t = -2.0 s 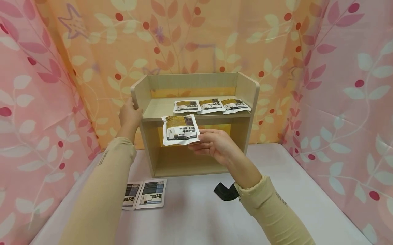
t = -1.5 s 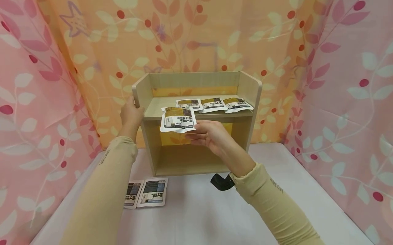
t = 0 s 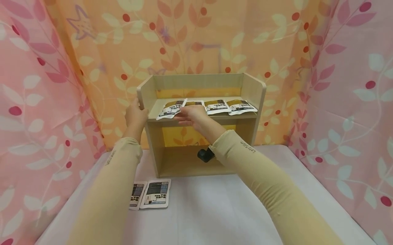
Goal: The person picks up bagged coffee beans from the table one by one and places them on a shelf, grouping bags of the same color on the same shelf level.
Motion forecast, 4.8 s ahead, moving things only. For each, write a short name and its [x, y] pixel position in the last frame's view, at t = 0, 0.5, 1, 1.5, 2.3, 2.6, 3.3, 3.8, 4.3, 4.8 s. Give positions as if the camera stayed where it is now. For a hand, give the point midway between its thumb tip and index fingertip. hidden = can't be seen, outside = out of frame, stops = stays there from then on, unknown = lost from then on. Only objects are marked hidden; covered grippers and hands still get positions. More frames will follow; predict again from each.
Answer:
left hand: [141, 104] [141, 105] [142, 105] [142, 107] [143, 128] [143, 138] [139, 163] [130, 174] [121, 181] [116, 186]
right hand: [178, 108] [171, 107] [176, 107] [197, 107] [247, 113] [257, 120] [255, 132] [251, 137] [249, 142] [249, 140]

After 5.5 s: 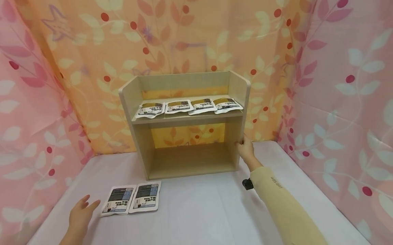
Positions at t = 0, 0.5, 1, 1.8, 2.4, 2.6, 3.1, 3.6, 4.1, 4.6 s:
white coffee bag with blue label: [118, 200] [118, 200] [118, 200] [118, 199] [117, 198] [117, 197] [126, 196] [138, 192] [142, 189] [150, 185]

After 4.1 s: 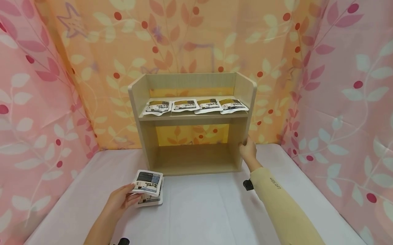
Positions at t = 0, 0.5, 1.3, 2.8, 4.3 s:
white coffee bag with blue label: [147, 184] [155, 181] [163, 178] [172, 176] [174, 166]
left hand: [131, 186] [140, 184] [149, 181] [159, 179] [164, 176]

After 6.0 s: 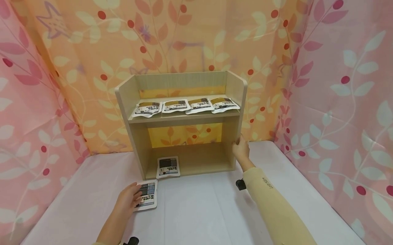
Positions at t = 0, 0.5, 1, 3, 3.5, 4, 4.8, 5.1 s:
white coffee bag with blue label: [145, 195] [145, 195] [145, 195] hidden [145, 197] [142, 197] [145, 192] [150, 186]
left hand: [136, 185] [127, 191] [124, 196] unknown

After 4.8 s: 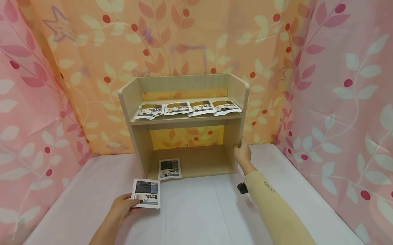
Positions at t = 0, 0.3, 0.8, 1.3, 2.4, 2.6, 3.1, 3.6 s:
white coffee bag with blue label: [146, 193] [151, 188] [165, 184] [173, 183] [187, 175] [189, 174] [194, 167] hidden
left hand: [135, 199] [141, 194] [155, 189] [162, 187] [177, 177] [180, 175] [185, 171] unknown

